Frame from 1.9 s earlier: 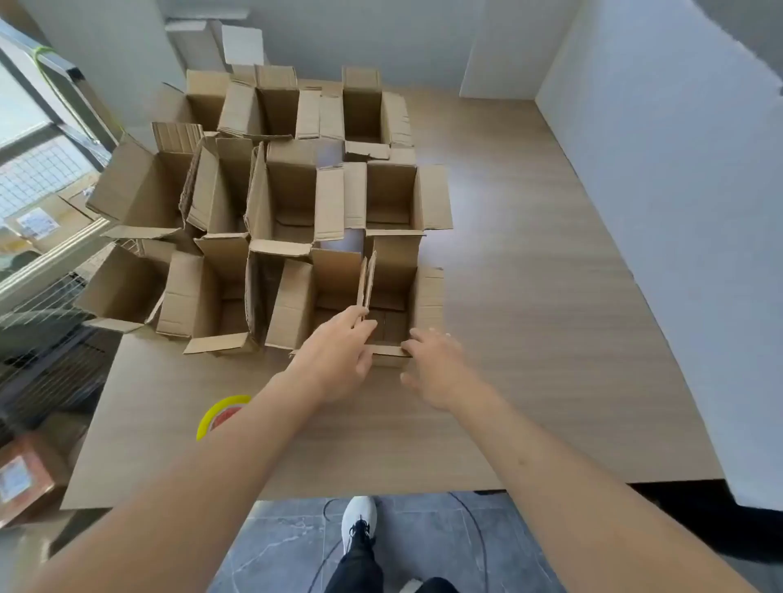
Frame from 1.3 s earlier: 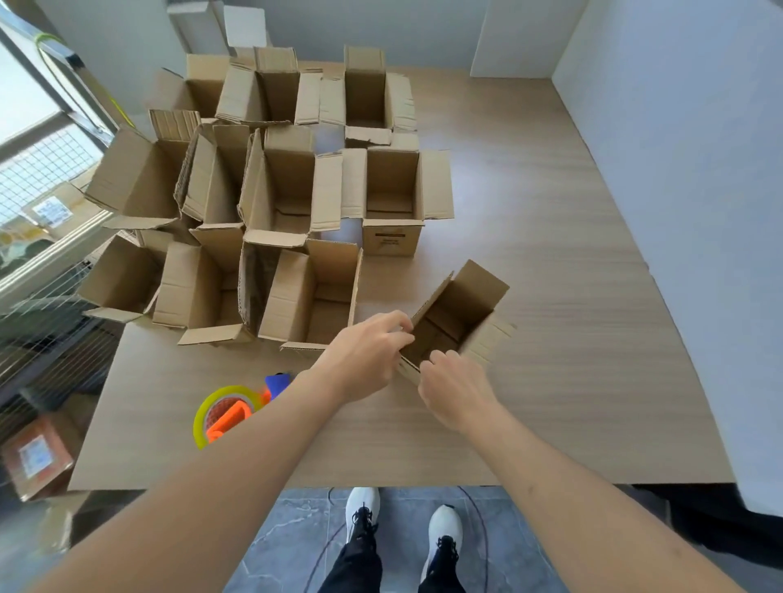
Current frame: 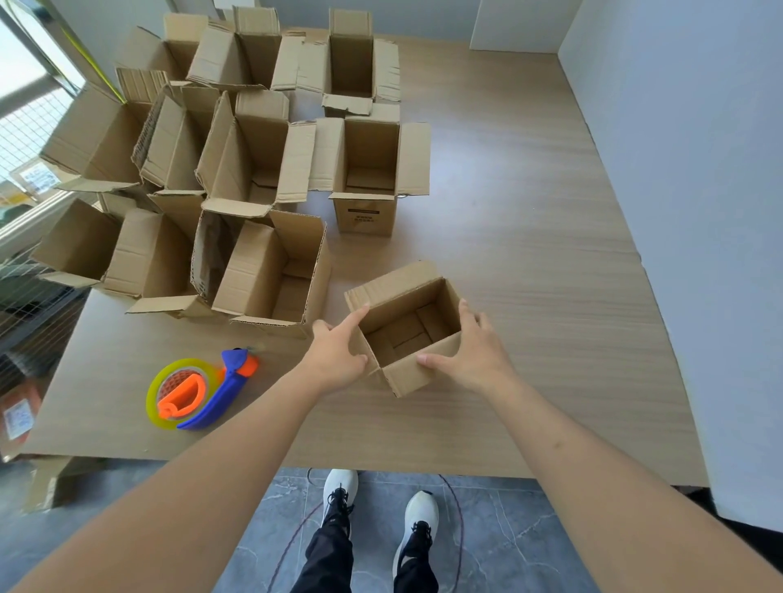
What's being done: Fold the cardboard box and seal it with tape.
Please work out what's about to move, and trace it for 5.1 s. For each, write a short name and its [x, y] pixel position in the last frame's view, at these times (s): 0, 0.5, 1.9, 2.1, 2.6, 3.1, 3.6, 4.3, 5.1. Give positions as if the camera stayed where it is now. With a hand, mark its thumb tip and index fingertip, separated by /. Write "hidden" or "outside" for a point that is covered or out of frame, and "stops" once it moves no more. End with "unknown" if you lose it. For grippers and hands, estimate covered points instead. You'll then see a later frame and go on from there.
small brown cardboard box: [409, 330] [413, 329] [377, 355] [367, 367] [322, 387] [291, 385] [270, 392] [293, 391] [295, 397]
blue and orange tape dispenser with yellow roll: [201, 390] [201, 390] [201, 390] [201, 390] [201, 390] [216, 376] [181, 373] [240, 384] [240, 380]
left hand: [359, 355]/[368, 304] [372, 332]/[359, 313] [329, 368]/[321, 332] [325, 380]/[316, 371] [283, 403]/[270, 373] [221, 408]/[205, 358] [178, 407]/[144, 349] [212, 433]/[245, 387] [236, 424]/[256, 381]
right hand: [418, 357]/[466, 299] [420, 363]/[457, 328] [400, 369]/[421, 317] [392, 378]/[389, 346] [348, 407]/[338, 374] [323, 404]/[305, 372] [294, 410]/[286, 375] [303, 408]/[316, 364] [304, 392]/[303, 400]

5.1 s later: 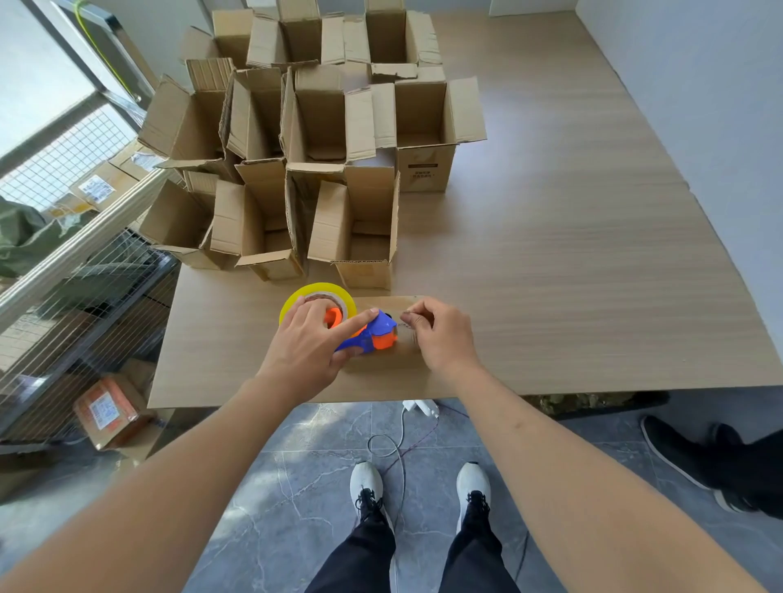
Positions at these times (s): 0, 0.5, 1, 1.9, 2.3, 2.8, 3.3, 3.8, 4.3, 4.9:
small brown cardboard box: [387, 320] [387, 320] [387, 320] [404, 324] [406, 320] [398, 317] [389, 323] [380, 325] [396, 319] [391, 314]
blue and orange tape dispenser with yellow roll: [338, 322] [344, 321] [350, 320] [351, 317] [351, 316] [354, 312] [338, 325] [262, 337] [306, 355] [297, 362]
left hand: [355, 346]/[369, 306] [355, 342]/[375, 303] [357, 344]/[380, 304] [363, 341]/[385, 304] [367, 338]/[388, 302] [374, 325]/[395, 294] [352, 309]/[369, 289] [278, 323]/[297, 310] [319, 339]/[337, 326] [311, 346]/[325, 333]
right hand: [408, 316]/[408, 323] [430, 320]/[433, 329] [467, 330]/[469, 335] [437, 332]/[445, 321] [447, 308]/[437, 317] [430, 312]/[444, 306] [430, 308]/[434, 306] [429, 306]/[433, 307] [383, 310]/[422, 280] [355, 319]/[417, 273]

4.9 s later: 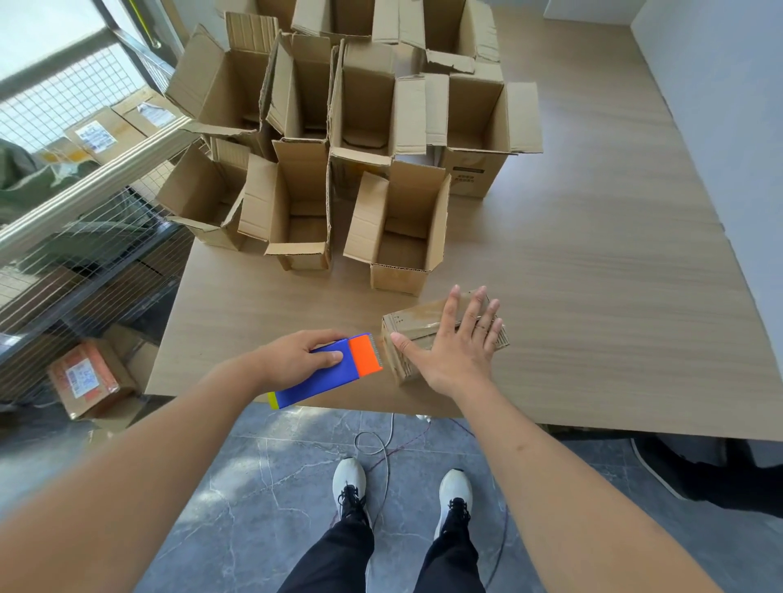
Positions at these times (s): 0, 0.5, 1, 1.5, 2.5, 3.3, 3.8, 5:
small brown cardboard box: [440, 335] [441, 337] [444, 340] [479, 327] [553, 343] [553, 343] [553, 343] [499, 328]
blue and orange tape dispenser with yellow roll: [324, 369] [315, 382] [331, 367] [378, 364] [448, 357] [460, 376] [442, 387] [415, 379]
left hand: [339, 352]/[357, 341] [333, 356]/[343, 344] [333, 362]/[353, 317] [378, 368]/[405, 323] [425, 384]/[479, 349] [446, 387]/[497, 348] [442, 369]/[482, 340] [417, 361]/[446, 335]
right hand: [393, 331]/[460, 288] [390, 338]/[461, 290] [395, 370]/[449, 293] [466, 382]/[455, 299] [490, 375]/[487, 358] [495, 356]/[492, 355] [527, 360]/[530, 362] [515, 354]/[509, 345]

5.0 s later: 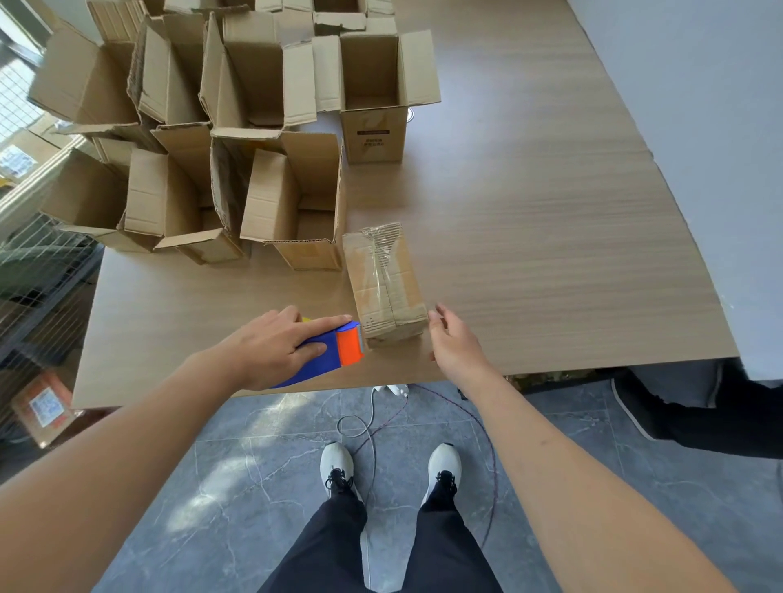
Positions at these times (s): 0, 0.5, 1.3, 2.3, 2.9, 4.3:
small brown cardboard box: [385, 285] [375, 277] [365, 275] [381, 294] [400, 301] [397, 309]
blue and orange tape dispenser with yellow roll: [321, 351] [314, 357] [308, 353] [283, 340] [282, 335] [316, 366]
left hand: [323, 333]/[347, 302] [311, 343]/[331, 309] [323, 320]/[335, 312] [283, 339]/[295, 292] [274, 363]/[295, 313] [302, 394]/[333, 345]
right hand: [430, 311]/[430, 304] [372, 332]/[381, 282] [366, 331]/[372, 282] [419, 344]/[391, 286] [341, 320]/[371, 279] [357, 364]/[362, 355]

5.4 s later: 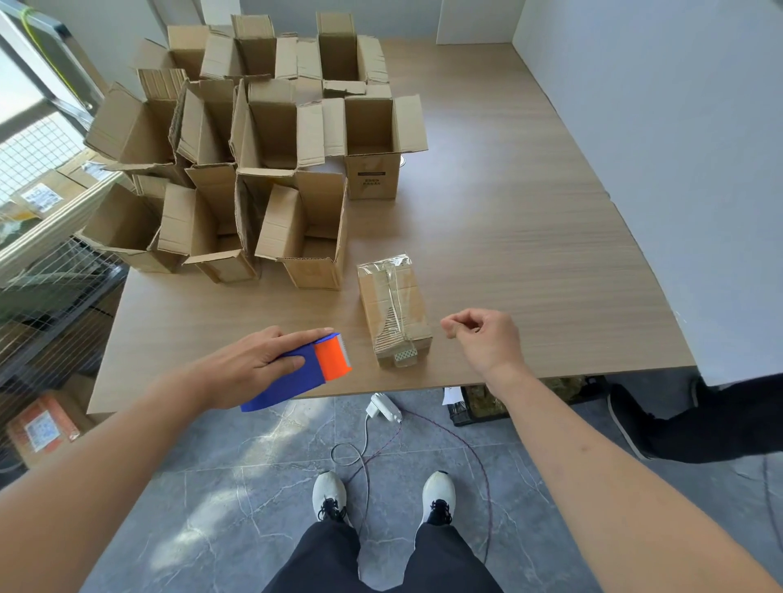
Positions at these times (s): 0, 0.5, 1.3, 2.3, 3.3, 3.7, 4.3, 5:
small brown cardboard box: [395, 311] [395, 311] [380, 294] [379, 297] [373, 293] [370, 289] [367, 289] [377, 290]
blue and orange tape dispenser with yellow roll: [300, 370] [315, 372] [340, 371] [328, 376] [321, 379] [304, 378] [290, 340] [289, 340]
left hand: [302, 353]/[326, 325] [320, 353]/[342, 327] [343, 354]/[361, 326] [327, 359]/[343, 332] [320, 363]/[338, 338] [315, 346]/[326, 341] [317, 349]/[320, 311] [370, 352]/[367, 335]
right hand: [442, 324]/[445, 327] [437, 328]/[438, 331] [436, 308]/[420, 306] [421, 322]/[425, 308] [364, 347]/[357, 311] [367, 344]/[356, 309] [365, 343]/[362, 298] [387, 365]/[374, 291]

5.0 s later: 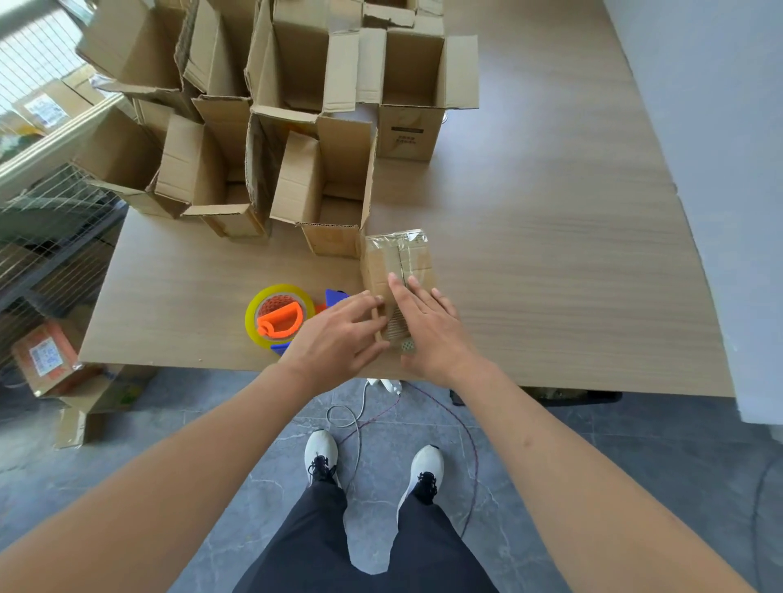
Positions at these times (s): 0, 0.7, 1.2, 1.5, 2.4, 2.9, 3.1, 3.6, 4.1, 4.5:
small brown cardboard box: [400, 284] [404, 292] [406, 290] [409, 287] [425, 288] [429, 283] [417, 282] [426, 279] stops
left hand: [381, 343]/[380, 323] [384, 346]/[378, 329] [396, 356]/[389, 318] [399, 354]/[393, 321] [384, 332]/[429, 300] [389, 309]/[412, 276] [377, 337]/[395, 296] [392, 341]/[410, 299] [394, 329]/[407, 299] [386, 327]/[410, 301]
right hand: [397, 356]/[394, 274] [423, 346]/[411, 303] [432, 355]/[427, 309] [442, 333]/[446, 313] [417, 335]/[465, 277] [460, 319]/[456, 262] [469, 298]/[447, 259] [402, 337]/[429, 255] [419, 327]/[424, 256] [416, 339]/[419, 252]

